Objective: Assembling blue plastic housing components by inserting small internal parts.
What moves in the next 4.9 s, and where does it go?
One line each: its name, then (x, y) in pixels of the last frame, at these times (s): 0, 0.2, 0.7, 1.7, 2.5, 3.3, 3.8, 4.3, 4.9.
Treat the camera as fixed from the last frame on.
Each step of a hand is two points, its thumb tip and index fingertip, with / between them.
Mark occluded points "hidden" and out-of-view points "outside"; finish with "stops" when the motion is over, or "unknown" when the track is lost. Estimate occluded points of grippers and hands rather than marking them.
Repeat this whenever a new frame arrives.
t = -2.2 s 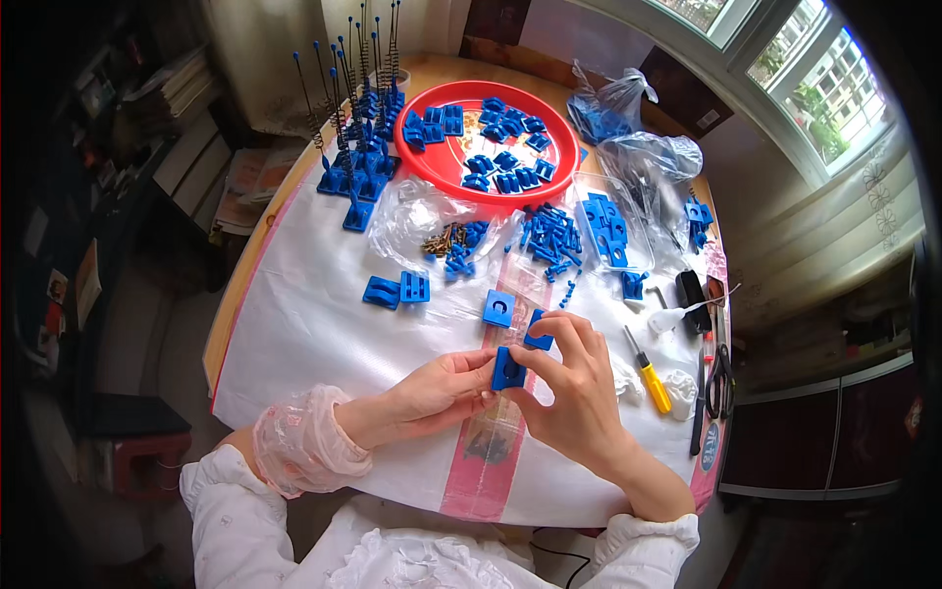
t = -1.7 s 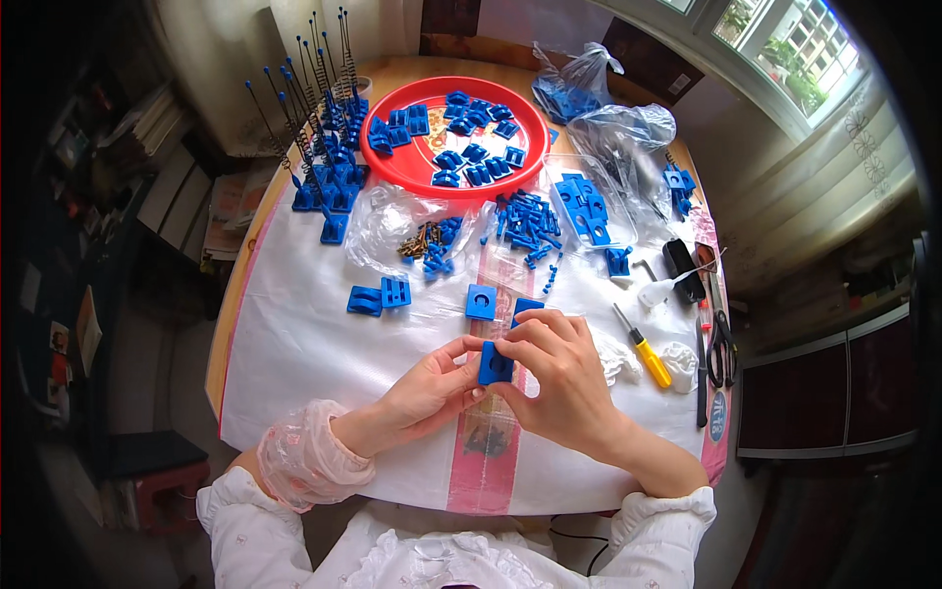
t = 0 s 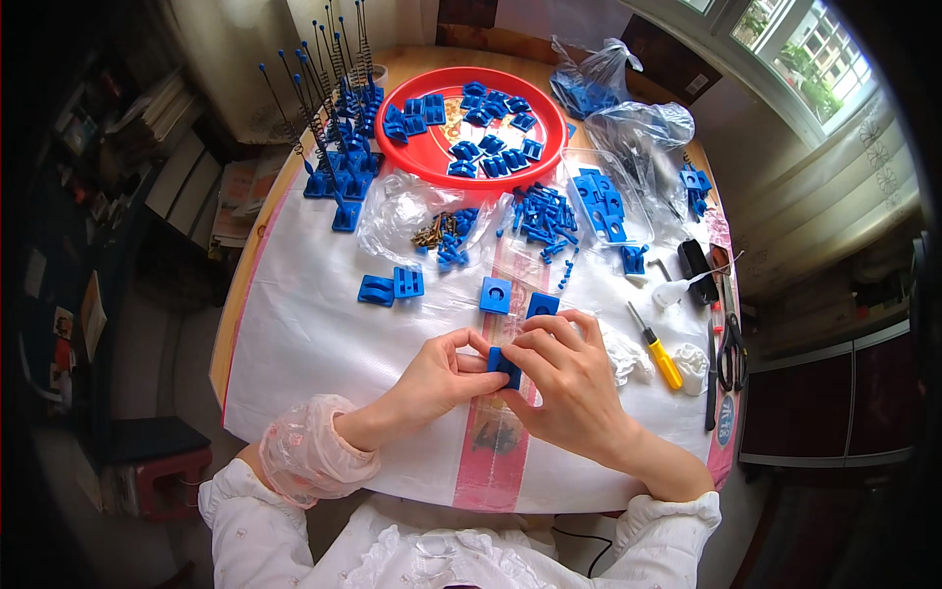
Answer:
blue square housing with round recess: (503, 368) (503, 368) (503, 368) (504, 369) (510, 382) stops
left hand: (501, 377)/(497, 358) (503, 377)/(499, 359) (503, 376)/(497, 358) (504, 376)/(497, 360) (507, 391)/(495, 361) stops
right hand: (513, 389)/(509, 353) (512, 389)/(509, 354) (512, 390)/(509, 353) (544, 343)/(530, 331) (520, 379)/(510, 370) stops

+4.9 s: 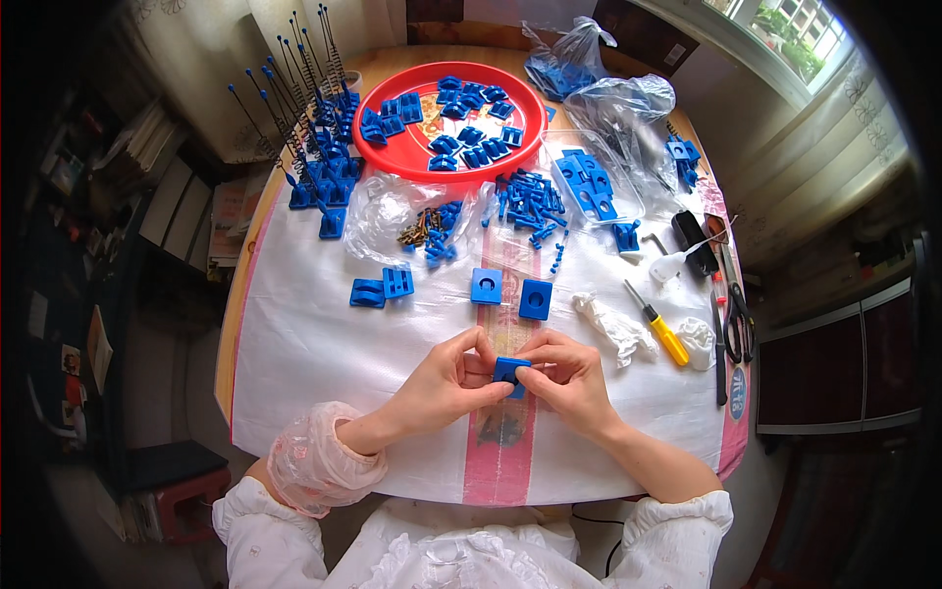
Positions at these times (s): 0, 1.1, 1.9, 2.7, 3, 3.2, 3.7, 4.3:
left hand: (509, 388)/(494, 369) (511, 395)/(497, 375) (488, 372)/(470, 343) (338, 557)/(343, 560) (353, 541)/(355, 541) stops

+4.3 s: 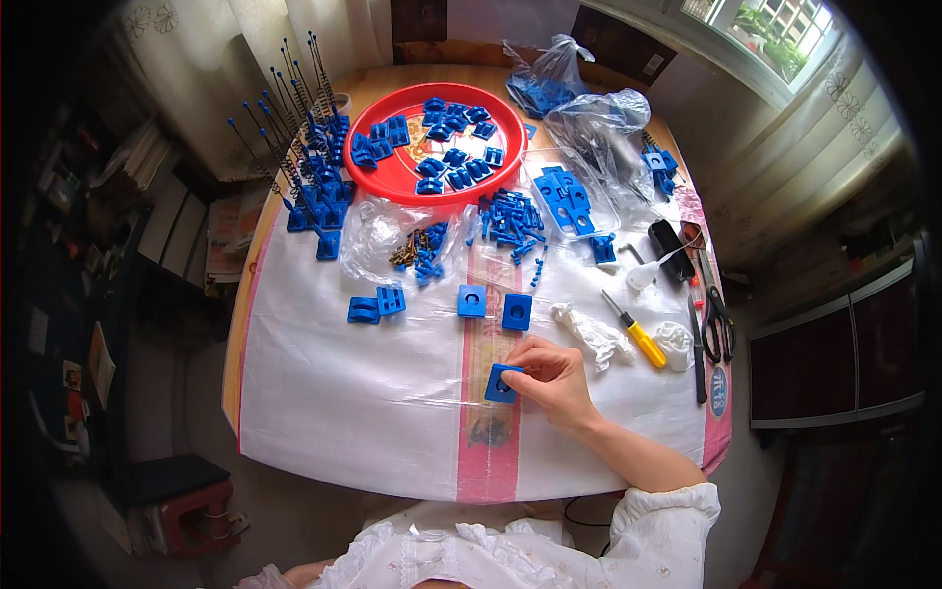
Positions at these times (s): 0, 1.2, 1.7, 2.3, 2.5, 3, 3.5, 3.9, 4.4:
left hand: (362, 546)/(364, 543) (360, 565)/(364, 558) (514, 549)/(526, 535) (537, 568)/(550, 562) (538, 569)/(550, 564) (543, 572)/(553, 569) (546, 575)/(552, 573) (556, 561)/(560, 552) (563, 567)/(572, 564)

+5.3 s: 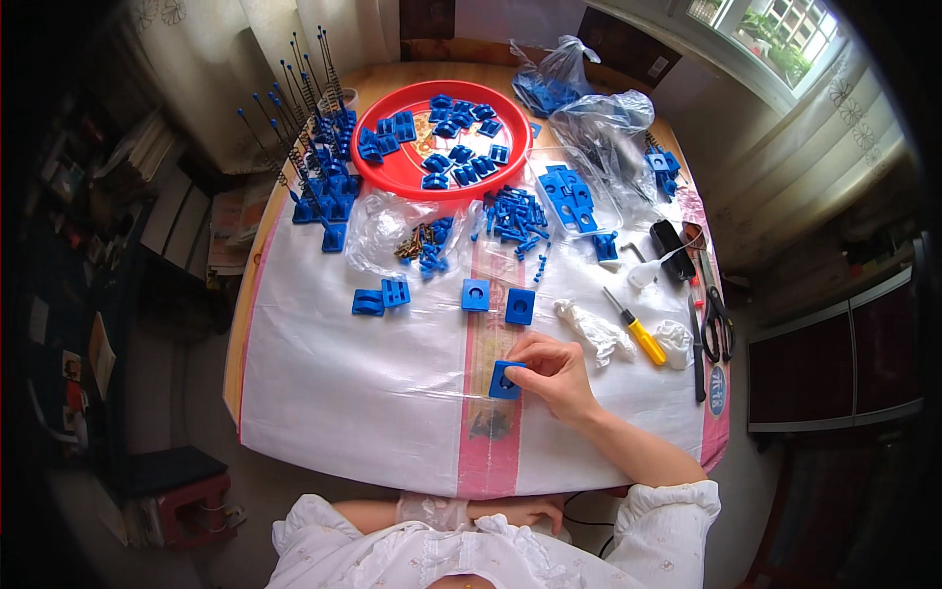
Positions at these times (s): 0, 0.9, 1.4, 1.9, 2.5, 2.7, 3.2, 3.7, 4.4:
blue square housing with round recess: (506, 380) (508, 379) (509, 379) (510, 380) (512, 376) (512, 374) (509, 374) (507, 364) (600, 272)
left hand: (545, 543)/(555, 540) (216, 264)/(219, 249) (247, 116)/(267, 92) (133, 146)/(148, 135) (483, 354)/(495, 352) (502, 370)/(513, 354) (502, 377)/(516, 347) (499, 366)/(520, 354) (599, 272)/(617, 268)
right hand: (510, 373)/(507, 369) (512, 372)/(508, 367) (512, 374)/(509, 367) (512, 374)/(507, 368) (514, 371)/(511, 363) (515, 368)/(510, 361) (512, 368)/(508, 358) (522, 366)/(526, 335) (474, 433)/(463, 428)

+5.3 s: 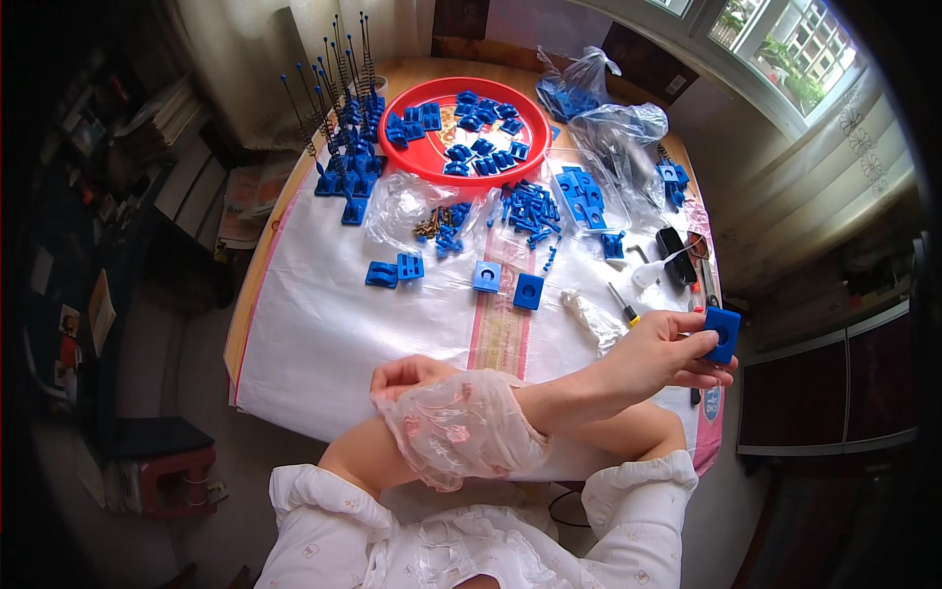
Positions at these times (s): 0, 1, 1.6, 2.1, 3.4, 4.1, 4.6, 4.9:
blue square housing with round recess: (720, 336) (496, 335) (510, 349) (511, 353) (511, 356) (574, 315) (519, 278) (460, 271)
left hand: (718, 334)/(733, 331) (490, 333)/(509, 333) (503, 352)/(520, 349) (505, 354)/(521, 351) (501, 353)/(518, 357) (496, 350)/(506, 354) (499, 363)/(509, 363) (503, 384)/(504, 387)
right hand: (411, 429)/(398, 441) (533, 364)/(537, 321) (510, 371)/(522, 328) (510, 372)/(522, 331) (514, 374)/(522, 335) (576, 335)/(590, 299) (519, 298)/(528, 260) (464, 289)/(470, 256)

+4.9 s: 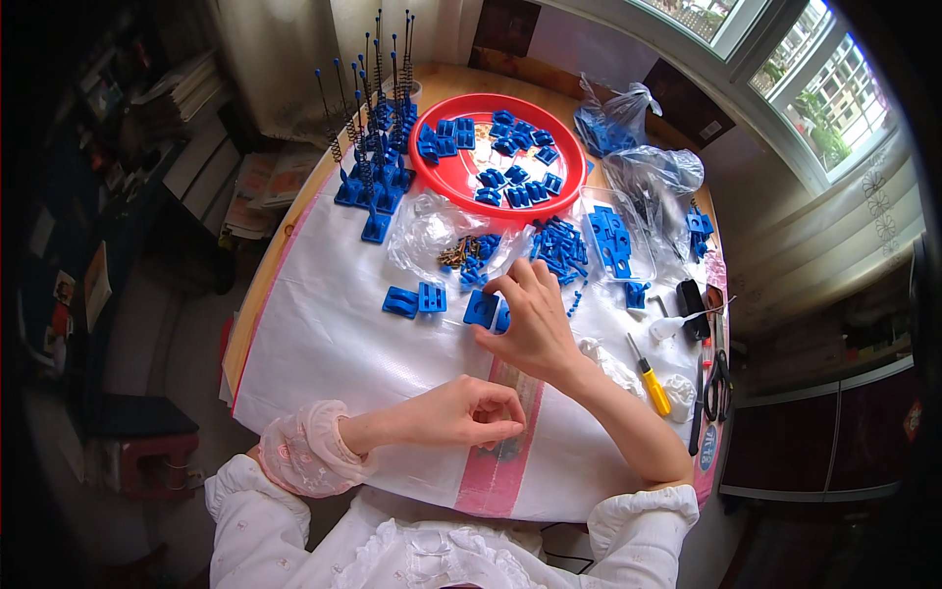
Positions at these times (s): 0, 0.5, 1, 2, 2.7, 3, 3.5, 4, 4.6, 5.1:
blue slotted housing: (433, 297) (433, 297) (433, 297) (433, 297) (433, 297) (434, 344) (471, 372) stops
flat blue plate with round hole: hidden hidden hidden hidden hidden (593, 289) (547, 378) (551, 386) (540, 399) (551, 381)
left hand: (516, 432)/(516, 434) (438, 321)/(428, 320) (427, 297)/(419, 296) (480, 342)/(486, 344) (419, 312)/(425, 300) (419, 354)/(425, 351) (496, 400)/(497, 397) (542, 373)/(541, 387) (534, 384)/(530, 392) (544, 369)/(560, 368)
right hand: (483, 328)/(493, 294) (478, 331)/(487, 296) (558, 347)/(567, 316) (625, 258)/(624, 253) (615, 246)/(626, 250) (600, 296)/(609, 303) (564, 377)/(555, 380) (617, 376)/(609, 384) (660, 334)/(677, 320) (661, 334)/(670, 325)

